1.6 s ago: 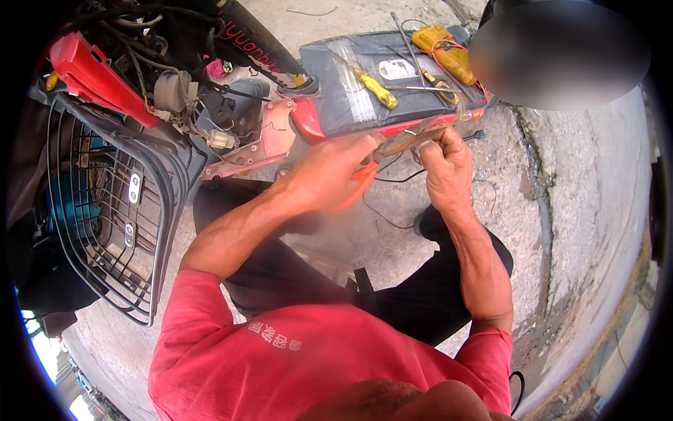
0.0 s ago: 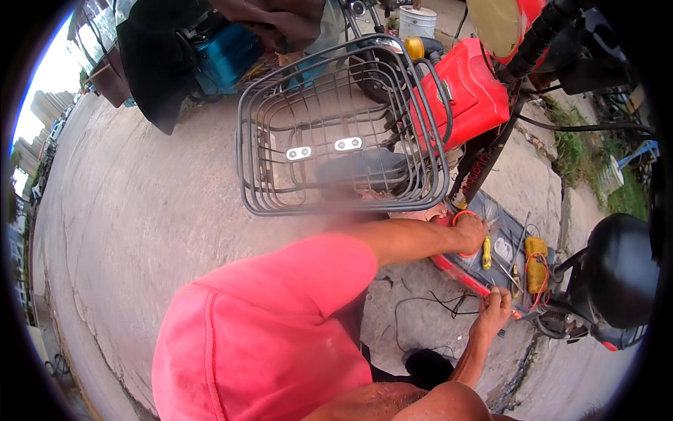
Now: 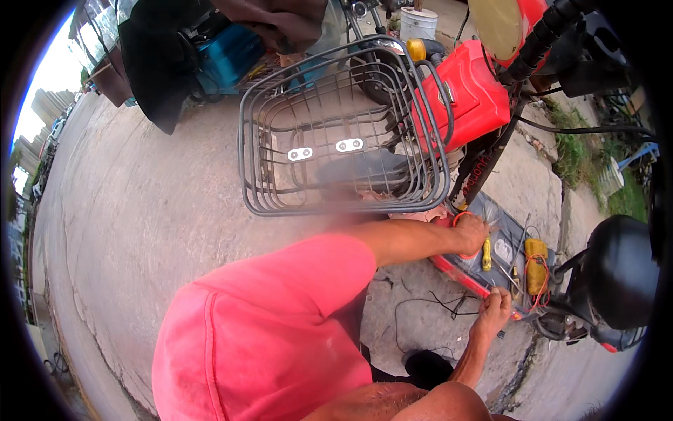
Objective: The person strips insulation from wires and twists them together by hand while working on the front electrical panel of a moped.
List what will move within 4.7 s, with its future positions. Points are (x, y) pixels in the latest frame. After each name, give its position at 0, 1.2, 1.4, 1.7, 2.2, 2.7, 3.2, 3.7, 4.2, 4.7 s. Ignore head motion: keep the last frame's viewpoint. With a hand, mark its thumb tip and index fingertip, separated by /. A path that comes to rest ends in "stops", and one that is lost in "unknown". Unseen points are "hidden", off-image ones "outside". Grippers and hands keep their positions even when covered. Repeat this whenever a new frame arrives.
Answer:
orange-handled scissors: (470, 220) (474, 239) stops
black cable piece with thin inner wires: (454, 308) (447, 311) (445, 320) (449, 318) (452, 320) (454, 321) (445, 316) (434, 351) (457, 320) (423, 180)
left hand: (477, 241)/(481, 227) (470, 281)/(472, 275) (470, 279)/(470, 273) (471, 247)/(471, 244) (469, 250)/(471, 248) (461, 250)/(468, 244) (381, 328)/(397, 325) (425, 25)/(441, 28) (481, 40)/(487, 50) outside
right hand: (496, 289)/(492, 292) (472, 287)/(470, 289) (473, 287)/(471, 289) (485, 292)/(482, 293) (486, 295)/(483, 296) (484, 294)/(481, 295) (483, 293)/(480, 294) (489, 307)/(487, 308) (526, 283)/(525, 281) (454, 70)/(458, 71)

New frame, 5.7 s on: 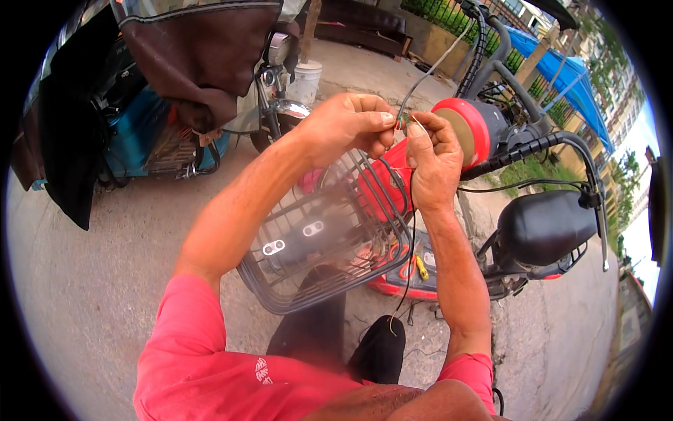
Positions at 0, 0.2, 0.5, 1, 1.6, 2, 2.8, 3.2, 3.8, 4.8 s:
black cable piece with thin inner wires: (413, 237) (418, 229) (416, 122) (424, 120) (414, 121) (423, 124) (416, 131) (414, 135) (422, 130) (408, 132)
long gray cable: (431, 69) (434, 70) (447, 69) (453, 69) (449, 65) (453, 65) (450, 68) stops
left hand: (393, 115)/(395, 125) (392, 118)/(394, 125) (384, 112)/(383, 119) (386, 105)/(389, 103) (389, 116)/(389, 114) (366, 83)/(372, 84) (388, 130)/(398, 116) (357, 95)/(360, 89) (392, 127)/(392, 127) (396, 131)/(396, 121)
right hand: (413, 128)/(413, 117) (400, 128)/(399, 113) (408, 121)/(407, 115) (418, 119)/(413, 114) (406, 121)/(404, 118) (413, 123)/(411, 121) (407, 130)/(409, 127) (403, 134)/(406, 131) (410, 125)/(408, 122) (414, 134)/(407, 128)

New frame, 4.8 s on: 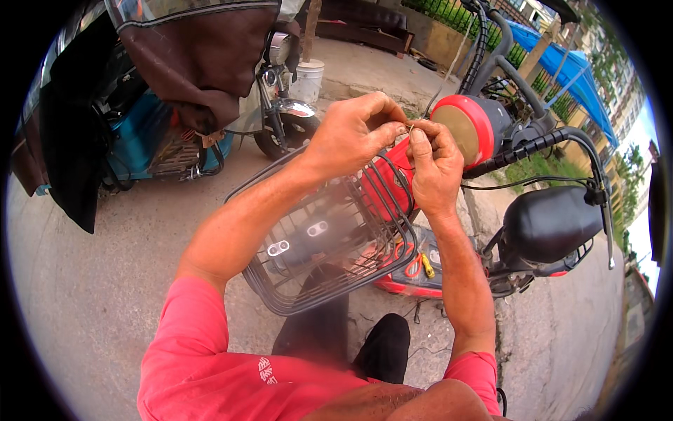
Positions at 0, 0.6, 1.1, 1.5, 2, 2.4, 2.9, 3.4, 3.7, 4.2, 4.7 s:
black cable piece with thin inner wires: (411, 131) (408, 128) (407, 136) (409, 145) (410, 148) (411, 151) (414, 153) (415, 154) (412, 158) (407, 159) (403, 177)
long gray cable: (450, 68) (449, 70) (449, 72) (449, 72) (449, 74) (448, 73) (449, 72) (450, 72) (449, 72) (437, 84) (439, 87)
left hand: (399, 129)/(399, 119) (398, 128)/(402, 109) (393, 133)/(403, 121) (397, 134)/(402, 124) (397, 135)/(402, 124) (397, 132)/(401, 120) (396, 124)/(398, 117) (394, 178)/(396, 163) (392, 158)/(394, 149) (394, 152)/(395, 144) (398, 168)/(399, 160)
right hand: (418, 132)/(411, 126) (413, 131)/(409, 127) (411, 133)/(409, 132) (413, 135)/(410, 133) (416, 136)/(410, 132) (416, 135)/(410, 130) (419, 133)/(413, 128) (422, 131)/(416, 127) (422, 132)/(415, 125) (411, 160)/(417, 133) (401, 190)/(404, 155)

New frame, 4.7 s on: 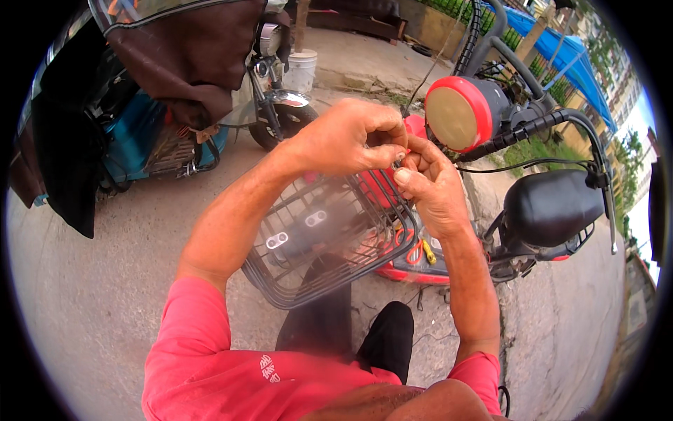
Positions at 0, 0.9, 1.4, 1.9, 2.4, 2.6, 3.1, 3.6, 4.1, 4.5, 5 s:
black cable piece with thin inner wires: (400, 162) (404, 180) (406, 181) (371, 131) (364, 106) (365, 108) (372, 119) (370, 136) (374, 134) (376, 135) (377, 119)
long gray cable: (431, 69) (431, 69) (432, 72) (422, 47) (423, 48) (427, 49) (430, 52) (431, 51) (432, 52) (430, 55) (427, 55)
left hand: (394, 153)/(394, 144) (394, 120)/(392, 116) (395, 119)/(394, 115) (366, 107)/(369, 101) (355, 92)/(356, 89) (360, 92)/(360, 95) (369, 108)/(369, 109) (370, 109)/(370, 110) (373, 110)/(374, 111) (372, 113)/(374, 113) (369, 112)/(368, 113)
right hand: (398, 175)/(400, 140) (415, 164)/(411, 165) (416, 165)/(413, 165) (381, 98)/(377, 93) (381, 101)/(378, 95) (371, 115)/(372, 111) (371, 120)/(377, 124) (375, 122)/(379, 128) (382, 123)/(383, 130) (385, 124)/(384, 130) (383, 119)/(384, 101)

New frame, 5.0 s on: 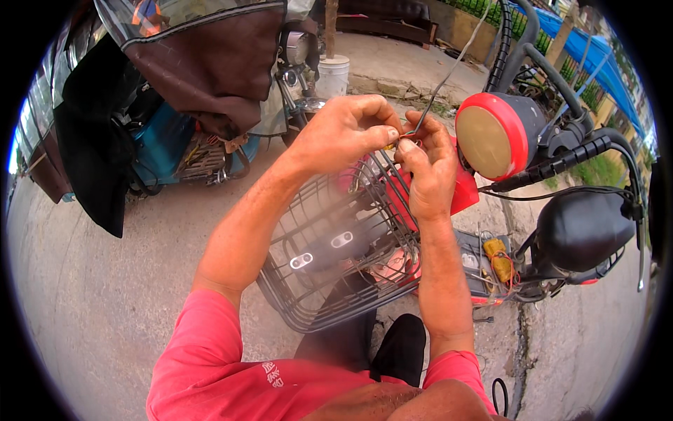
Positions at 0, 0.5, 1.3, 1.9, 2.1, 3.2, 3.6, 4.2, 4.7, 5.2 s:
black cable piece with thin inner wires: (402, 141) (405, 155) (402, 161) (403, 161) (403, 162) (403, 169) (405, 168) (401, 165) (406, 178) (404, 169)
long gray cable: (454, 67) (459, 68) (454, 73) (456, 71) (456, 72) (455, 71) (458, 73) (460, 74) (453, 73) (466, 78)
left hand: (392, 134)/(392, 134) (399, 147)/(398, 135) (392, 133)/(392, 137) (393, 134)/(394, 132) (393, 135)/(395, 133) (386, 138)/(399, 125) (391, 130)/(397, 114) (399, 134)/(392, 142) (396, 144)/(397, 135) (401, 129)/(394, 139)
right hand: (408, 141)/(410, 120) (414, 135)/(410, 129) (407, 139)/(405, 138) (409, 138)/(406, 140) (409, 138)/(406, 139) (410, 142)/(407, 143) (410, 142)/(408, 145) (405, 139)/(412, 152) (419, 136)/(412, 148) (414, 138)/(407, 141)

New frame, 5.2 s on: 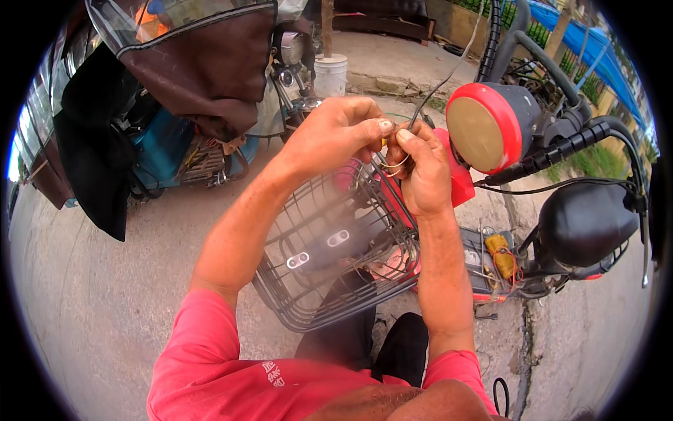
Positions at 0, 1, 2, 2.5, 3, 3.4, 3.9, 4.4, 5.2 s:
left hand: (389, 124)/(383, 135) (391, 126)/(388, 121) (384, 125)/(380, 136) (386, 131)/(389, 126) (387, 128)/(388, 122) (380, 127)/(388, 116) (378, 130)/(386, 121) (376, 125)/(378, 132) (389, 130)/(385, 134)

